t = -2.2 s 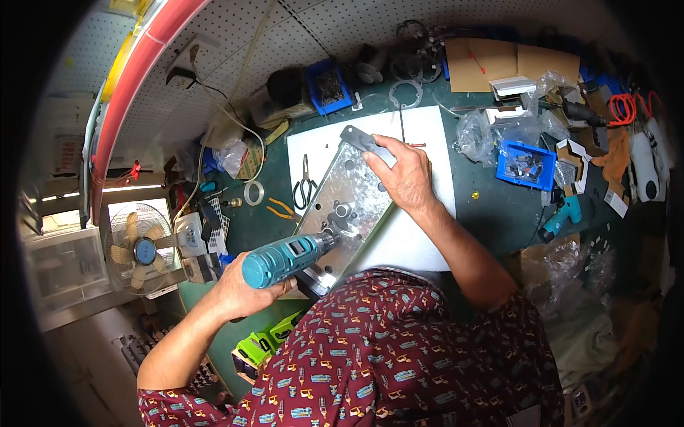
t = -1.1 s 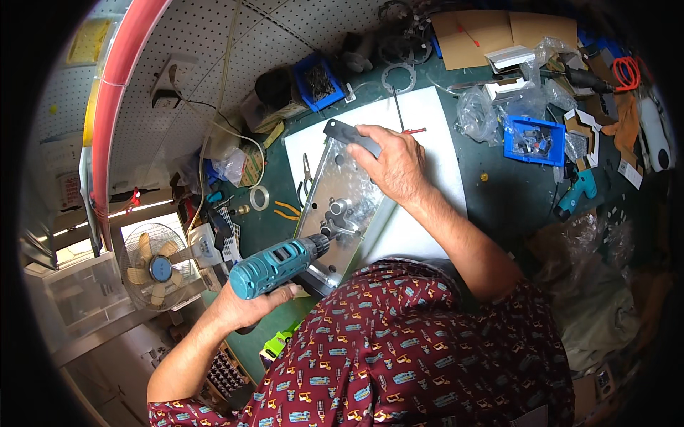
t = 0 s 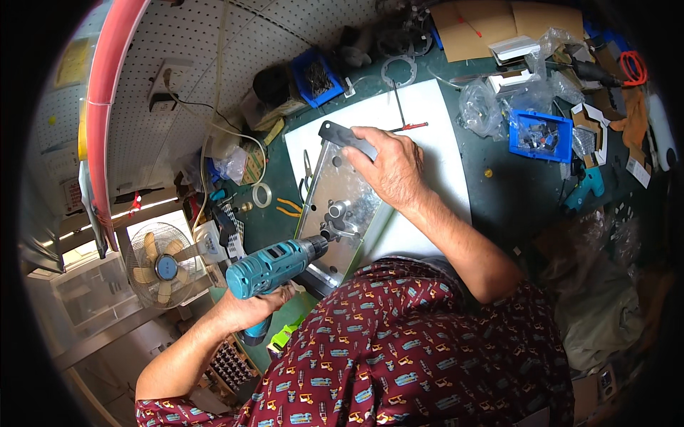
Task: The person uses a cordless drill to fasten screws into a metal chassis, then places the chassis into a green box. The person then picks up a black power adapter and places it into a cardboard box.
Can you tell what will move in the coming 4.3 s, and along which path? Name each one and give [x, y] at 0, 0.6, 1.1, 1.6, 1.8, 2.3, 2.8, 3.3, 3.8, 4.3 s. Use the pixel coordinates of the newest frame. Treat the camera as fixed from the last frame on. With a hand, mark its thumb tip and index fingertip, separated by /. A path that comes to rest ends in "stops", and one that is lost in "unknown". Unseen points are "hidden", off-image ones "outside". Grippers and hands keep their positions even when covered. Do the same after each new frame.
teal cordless drill: [271, 268] [271, 254] [272, 267] [275, 262] [284, 253] [285, 253] [283, 277] [277, 278] [279, 273] [290, 261]
left hand: [289, 292]/[289, 285] [285, 285]/[286, 272] [288, 291]/[280, 272] [289, 281]/[280, 263] [290, 281]/[283, 252] [289, 283]/[285, 264] [296, 300]/[297, 277] [293, 292]/[292, 277] [297, 286]/[294, 275] [308, 269]/[306, 263]
right hand: [349, 152]/[356, 132] [353, 148]/[361, 129] [358, 140]/[368, 122] [359, 140]/[369, 121] [358, 141]/[369, 123] [356, 142]/[365, 124] [363, 221]/[363, 211] [354, 232]/[356, 227] [355, 232]/[359, 228] [311, 194]/[305, 187]

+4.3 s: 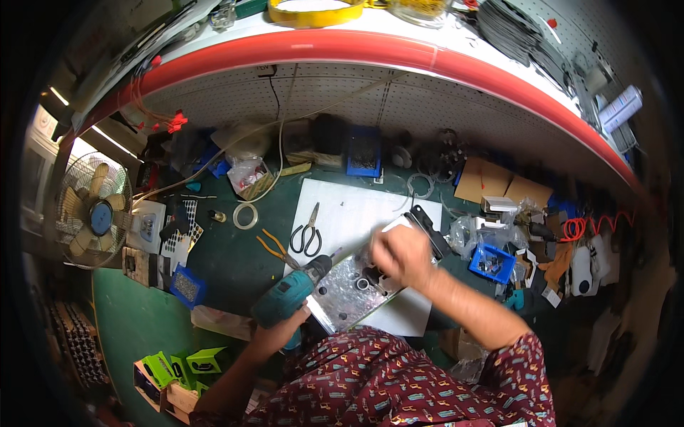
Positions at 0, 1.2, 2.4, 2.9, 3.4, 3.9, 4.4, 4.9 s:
teal cordless drill: [286, 296] [289, 301] [281, 321] [283, 344] [297, 333] [301, 323] [310, 318] [310, 321]
left hand: [307, 310]/[304, 304] [312, 310]/[307, 295] [306, 342]/[297, 328] [301, 354]/[297, 342] [314, 343]/[307, 330] [318, 337]/[314, 323] [325, 335]/[320, 319] [316, 344]/[307, 327]
right hand: [376, 246]/[377, 238] [331, 184]/[327, 187] [374, 289]/[365, 283] [365, 300]/[348, 303] [348, 299]/[343, 294] [343, 302]/[340, 291] [351, 314]/[351, 302] [303, 342]/[320, 305]

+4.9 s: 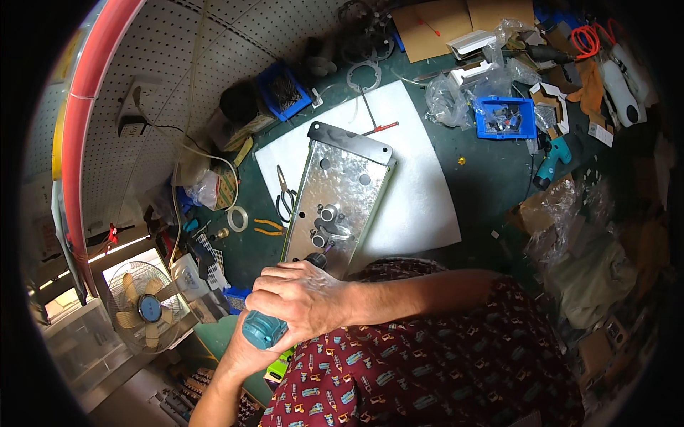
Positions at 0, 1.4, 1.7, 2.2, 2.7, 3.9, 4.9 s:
teal cordless drill: [273, 315] [270, 311] [271, 312] [272, 309] [267, 323] [285, 274] [269, 267]
left hand: [297, 329]/[284, 315] [288, 328]/[285, 314] [284, 330]/[295, 319] [294, 323]/[291, 309] [291, 330]/[285, 308] [287, 292]/[283, 277] [272, 286]/[261, 272]
right hand: [269, 340]/[258, 305] [268, 328]/[255, 294] [271, 329]/[258, 295] [273, 331]/[262, 297] [264, 347]/[256, 312] [280, 295]/[263, 253] [265, 296]/[261, 253]

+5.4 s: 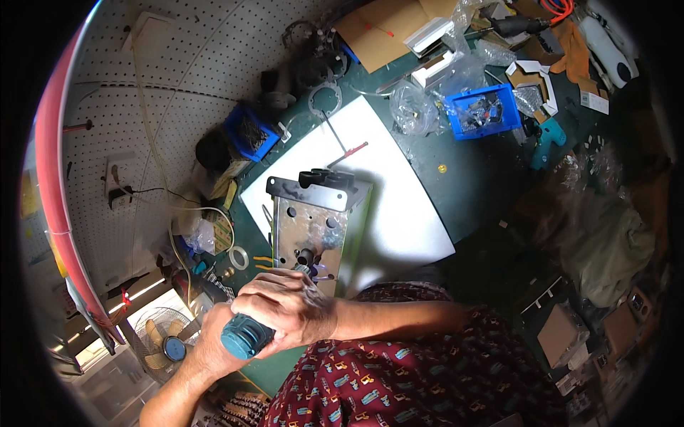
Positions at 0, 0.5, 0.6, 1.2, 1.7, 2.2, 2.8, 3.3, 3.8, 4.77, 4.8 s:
teal cordless drill: [254, 328] [249, 326] [254, 329] [261, 326] [275, 313] [289, 314] [299, 322] [336, 325] [332, 326] [276, 341] [273, 344]
left hand: [278, 345]/[262, 312] [279, 339]/[262, 316] [277, 345]/[266, 326] [279, 335]/[271, 325] [285, 314]/[274, 308] [295, 318]/[285, 316] [313, 320]/[297, 320] [324, 334]/[329, 321] [334, 323]/[320, 319] [296, 337]/[281, 333] [295, 341]/[279, 335]
right hand: [251, 349]/[239, 305] [247, 348]/[232, 312] [260, 344]/[236, 311] [326, 248]/[312, 240] [442, 202]/[439, 191] [392, 215]/[393, 208] [390, 144]/[392, 142] [316, 150]/[299, 156] [284, 161]/[293, 151] [291, 190]/[277, 184] [297, 198]/[283, 192]

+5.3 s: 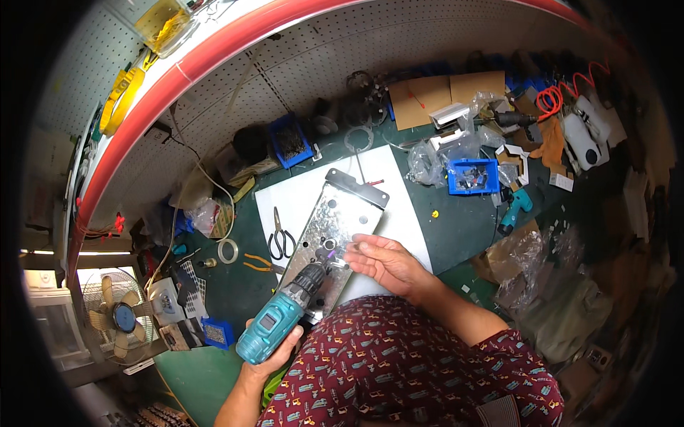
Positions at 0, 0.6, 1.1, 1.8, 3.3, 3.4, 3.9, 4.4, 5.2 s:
teal cordless drill: [275, 321] [275, 320] [282, 329] [282, 298] [272, 291] [273, 289] [274, 288] [276, 272] [264, 275]
left hand: [300, 329]/[293, 326] [302, 331]/[294, 318] [296, 330]/[293, 325] [301, 313]/[294, 300] [280, 319]/[280, 300] [282, 316]/[279, 299] [284, 320]/[282, 302] [289, 298]/[271, 272] [262, 311]/[262, 294]
right hand: [362, 245]/[351, 240] [354, 250]/[342, 245] [339, 259]/[330, 262] [329, 269]/[320, 260] [271, 307]/[273, 261] [272, 303]/[276, 260] [276, 302]/[278, 261] [272, 283]/[287, 239] [267, 286]/[282, 244]

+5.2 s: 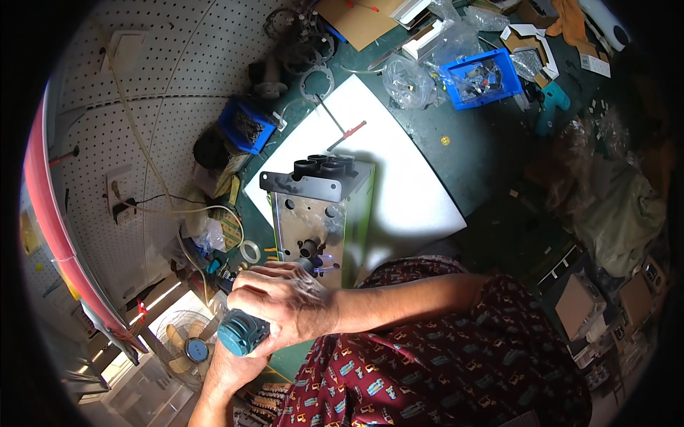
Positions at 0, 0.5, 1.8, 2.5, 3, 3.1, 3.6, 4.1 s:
teal cordless drill: [250, 322] [258, 332] [259, 325] [267, 330] [265, 326] [271, 320] [285, 296] [307, 283]
green and silver metal chassis: [315, 235] [315, 235] [315, 235] [315, 235] [315, 235] [315, 235] [331, 234] [364, 203]
left hand: [271, 342]/[265, 326] [285, 340]/[276, 325] [282, 337]/[278, 325] [293, 334]/[288, 320] [292, 331]/[285, 315] [299, 327]/[288, 306] [298, 300]/[284, 299] [324, 279]/[324, 273]
right hand: [248, 345]/[239, 307] [258, 351]/[244, 318] [255, 349]/[249, 311] [271, 354]/[252, 313] [267, 361]/[247, 318] [273, 356]/[248, 299] [308, 174]/[323, 149] [338, 97]/[355, 109]

